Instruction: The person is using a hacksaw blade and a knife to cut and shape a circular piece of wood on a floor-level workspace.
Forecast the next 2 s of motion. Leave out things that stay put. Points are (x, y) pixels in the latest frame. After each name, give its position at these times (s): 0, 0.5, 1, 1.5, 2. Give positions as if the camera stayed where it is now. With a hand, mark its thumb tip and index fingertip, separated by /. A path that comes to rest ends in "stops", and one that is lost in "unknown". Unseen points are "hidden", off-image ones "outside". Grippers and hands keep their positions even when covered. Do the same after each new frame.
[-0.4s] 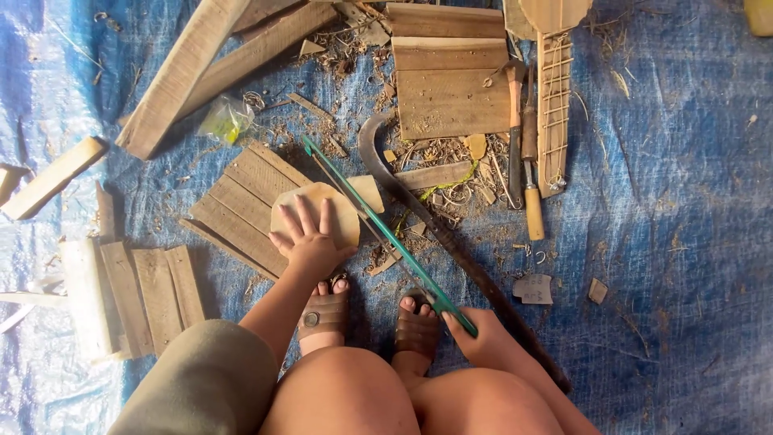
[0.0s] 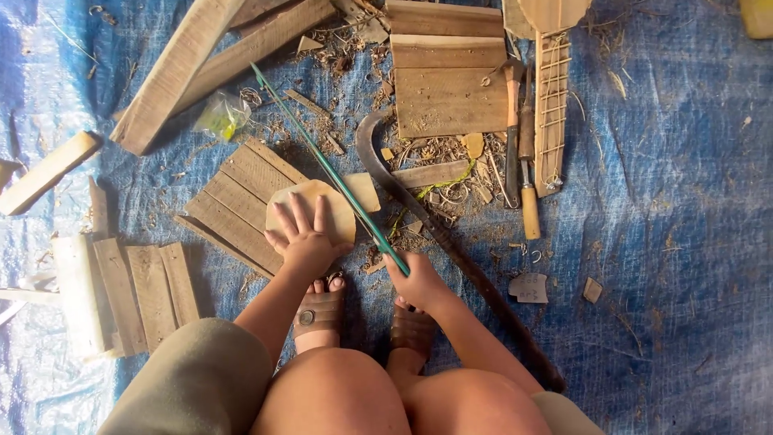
green-framed hacksaw: (330, 172) (391, 237) (346, 178) (383, 226) (376, 226)
right hand: (382, 262)/(395, 290) (447, 323)/(453, 344) (398, 265)/(401, 281) (443, 309)/(453, 331) (429, 314)/(420, 317)

